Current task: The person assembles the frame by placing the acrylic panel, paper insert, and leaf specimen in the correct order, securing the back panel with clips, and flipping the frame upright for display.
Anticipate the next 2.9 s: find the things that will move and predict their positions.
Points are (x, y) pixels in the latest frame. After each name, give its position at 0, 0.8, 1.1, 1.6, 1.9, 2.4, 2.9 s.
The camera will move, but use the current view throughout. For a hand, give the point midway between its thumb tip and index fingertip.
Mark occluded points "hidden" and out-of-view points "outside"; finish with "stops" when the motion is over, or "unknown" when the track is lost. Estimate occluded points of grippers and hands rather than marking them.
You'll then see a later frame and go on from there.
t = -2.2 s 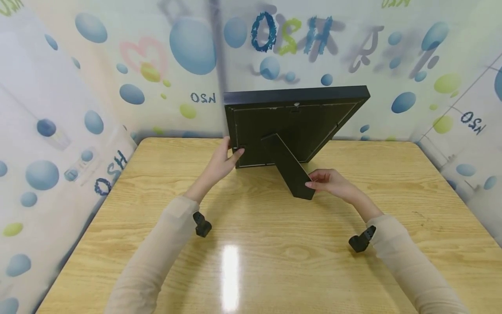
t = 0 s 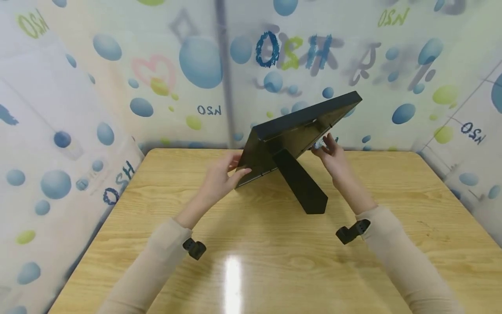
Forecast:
black picture frame with leaves: (293, 140) (299, 137) (297, 144) (296, 151) (289, 147) (282, 142) (282, 142)
left hand: (243, 164) (285, 178) (294, 179) (243, 155) (235, 155) stops
right hand: (319, 138) (290, 168) (306, 167) (331, 150) (328, 136) (322, 121) (320, 128)

